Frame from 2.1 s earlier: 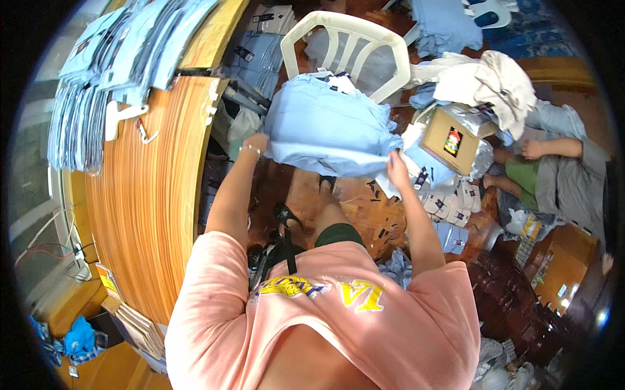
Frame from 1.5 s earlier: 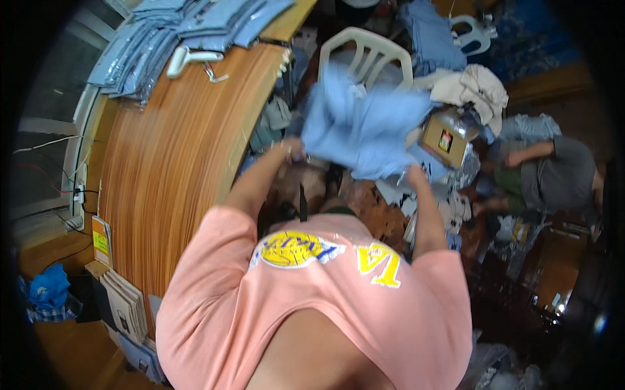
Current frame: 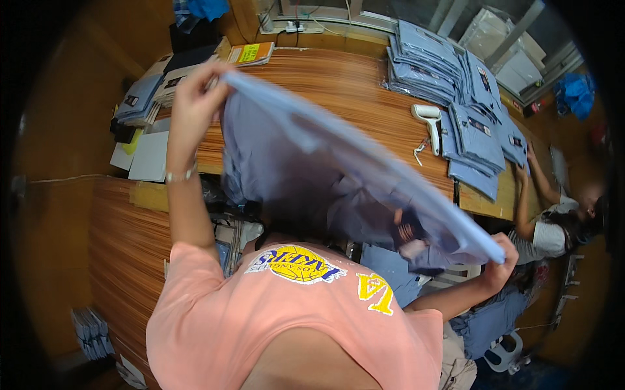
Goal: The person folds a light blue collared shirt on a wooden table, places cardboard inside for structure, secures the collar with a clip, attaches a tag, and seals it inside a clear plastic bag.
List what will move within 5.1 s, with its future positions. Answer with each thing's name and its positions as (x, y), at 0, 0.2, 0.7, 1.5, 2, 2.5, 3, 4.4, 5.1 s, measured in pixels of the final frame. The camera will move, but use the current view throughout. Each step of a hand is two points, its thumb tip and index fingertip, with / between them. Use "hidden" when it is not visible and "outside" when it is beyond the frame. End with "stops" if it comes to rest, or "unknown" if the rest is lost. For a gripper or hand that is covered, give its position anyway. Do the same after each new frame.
light blue shirt: (337, 171) (355, 153) (300, 80) (278, 106) (290, 117) (282, 127) (299, 136) (282, 117) (287, 100)
navy and white hang tag: (408, 230) (336, 98) (258, 102) (196, 114) stops
left hand: (236, 81)/(240, 73) outside (204, 30)/(210, 28) (226, 154)/(217, 140) (235, 143)/(229, 130) (224, 131)/(218, 119) (219, 87)/(216, 88) (220, 141)/(212, 127) (168, 170)/(163, 166)
right hand: (491, 257)/(486, 249) (512, 149)/(514, 136) (246, 150)/(248, 130) (375, 160)/(381, 148) (402, 193)/(409, 186) (343, 117)/(351, 97) (339, 86)/(348, 78) (379, 142)/(394, 127) (325, 134)/(327, 121)

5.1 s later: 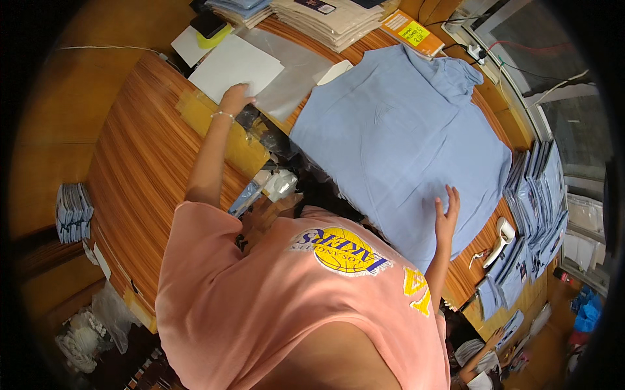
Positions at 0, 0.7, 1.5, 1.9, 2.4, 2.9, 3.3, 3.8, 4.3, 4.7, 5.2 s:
light blue shirt: (405, 146) (405, 146) (405, 146) (405, 146) (405, 146) (405, 146) (405, 146) (412, 167) (431, 155) (428, 151) (438, 155)
cardboard sheet: (235, 70) (395, 150) (381, 111) (375, 107) (371, 103) (373, 106) (354, 89) stops
left hand: (252, 94)/(247, 85) (365, 79)/(370, 65) (317, 138)/(302, 109) (349, 132)/(351, 109) (351, 134)/(350, 112) (349, 133)/(347, 110) (325, 180)/(325, 187) (313, 166)/(324, 169) (375, 110)/(369, 91) (406, 129)/(411, 125) (409, 127)/(414, 124)
right hand: (438, 199)/(447, 186) (430, 172)/(434, 165) (407, 129)/(420, 121) (406, 133)/(419, 120) (406, 137)/(419, 124) (404, 135)/(417, 122) (445, 211)/(456, 210) (432, 274)/(437, 272) (473, 240)/(471, 234) (469, 235)/(469, 231) (473, 228)/(475, 231)

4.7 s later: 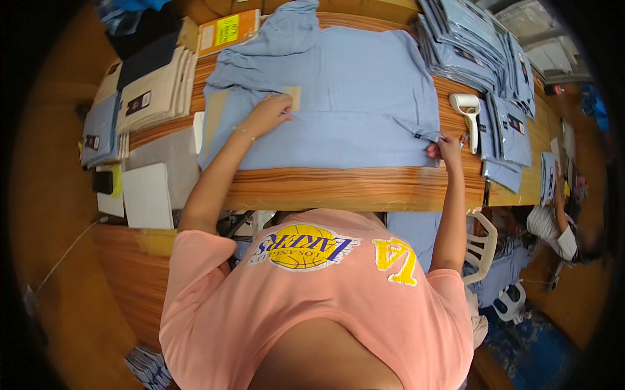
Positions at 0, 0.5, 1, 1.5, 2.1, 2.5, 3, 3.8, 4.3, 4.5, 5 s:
light blue shirt: (327, 107) (341, 98) (327, 117) (303, 127) (303, 122) (291, 132) (319, 132) (337, 124) (343, 126) stops
left hand: (289, 113)/(290, 106) (291, 108)/(292, 102) (289, 137)/(291, 125) (234, 142)/(222, 134) (237, 140)/(232, 136) (232, 154)/(255, 153) (222, 181)/(232, 174) (334, 136)/(335, 130) (351, 131)/(343, 129) (349, 127)/(344, 126) (326, 133)/(321, 132)
right hand: (433, 139)/(431, 134) (434, 127)/(438, 128) (411, 161)/(425, 145) (223, 108)/(227, 98) (273, 28)/(278, 27) (365, 126)/(363, 121) (386, 173)/(384, 167) (410, 140)/(412, 131) (375, 148)/(376, 139) stops

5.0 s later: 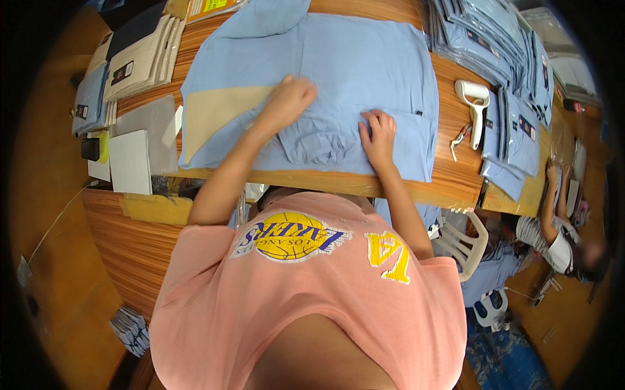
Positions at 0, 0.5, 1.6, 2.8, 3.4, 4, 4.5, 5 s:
light blue shirt: (322, 102) (316, 98) (304, 127) (266, 126) (241, 121) (291, 134) (305, 132) (310, 127)
left hand: (306, 105)/(303, 103) (246, 24)/(229, 18) (199, 143)/(196, 136) (309, 166)/(319, 142) (261, 100)/(270, 108) (215, 111)/(212, 104) (218, 102)/(209, 88) (368, 131)/(372, 107)
right hand: (361, 124)/(364, 113) (415, 38)/(408, 31) (437, 161)/(437, 159) (240, 79)/(211, 83) (183, 195)/(191, 175) (389, 123)/(393, 124) (400, 113)/(411, 107) (420, 155)/(432, 144)

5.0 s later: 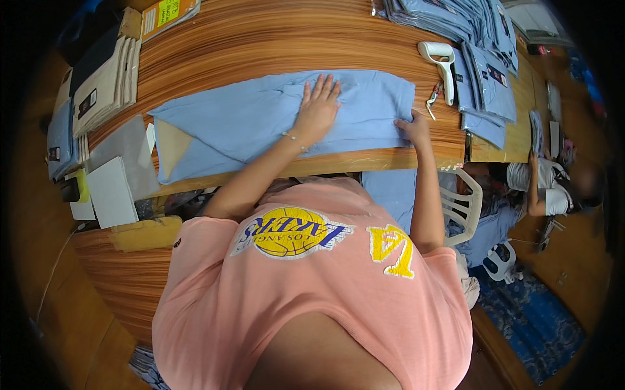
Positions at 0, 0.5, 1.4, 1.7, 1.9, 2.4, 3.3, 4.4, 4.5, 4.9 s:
light blue shirt: (283, 117) (280, 119) (250, 125) (243, 131) (255, 137) (258, 130) (255, 129) (258, 126) stops
cardboard sheet: (172, 144) (172, 144) (172, 144) (172, 144) (205, 125) (223, 102) hidden hidden hidden hidden
navy and white hang tag: (149, 138) (149, 138) (149, 138) (149, 138) (171, 116) (199, 79) stops
left hand: (342, 107)/(341, 83) (315, 99)/(322, 93) (350, 148)/(331, 110) (332, 149)/(318, 122) (261, 156)/(269, 141) (203, 142)/(202, 131) (204, 135)/(203, 131) (194, 130)/(200, 130) (193, 130)/(200, 131) (200, 127)/(194, 134)
right hand: (397, 122)/(407, 110) (379, 125)/(380, 93) (357, 91)/(335, 84) (349, 88)/(333, 91) (324, 92)/(299, 91) (251, 72)/(258, 70) (243, 81)/(246, 89) (246, 68)/(245, 68) (245, 69)/(244, 68) (242, 70)/(246, 61)

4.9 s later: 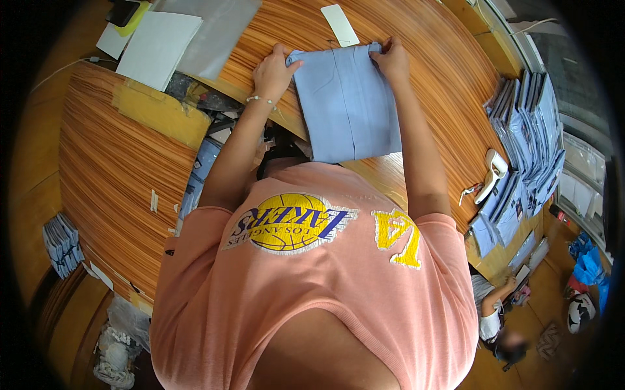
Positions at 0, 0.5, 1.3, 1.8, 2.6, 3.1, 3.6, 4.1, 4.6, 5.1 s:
light blue shirt: (347, 103) (404, 77) (369, 118) (371, 115) (367, 114) (374, 116) (374, 116) (374, 116) (374, 116) (367, 117)
navy and white hang tag: (340, 25) (360, 73) (384, 152) (383, 150) (377, 151) (379, 152) (372, 127) (365, 109) (390, 129) (388, 131)
left hand: (301, 60)/(287, 60) (346, 25)/(344, 16) (318, 133)/(312, 130) (312, 134)/(311, 132) (359, 53)/(355, 58) (376, 141)/(377, 129) (372, 139)/(371, 127) (371, 121)/(375, 110) (316, 113)/(312, 103) (306, 130)/(306, 121)
right hand: (372, 52)/(379, 49) (463, 80)/(469, 69) (388, 169)/(389, 167) (376, 173)/(378, 170) (408, 115)/(411, 112) (394, 147)/(404, 153) (400, 137)/(402, 138) (373, 161)/(375, 158) (399, 146)/(405, 141) (382, 171)/(387, 164)

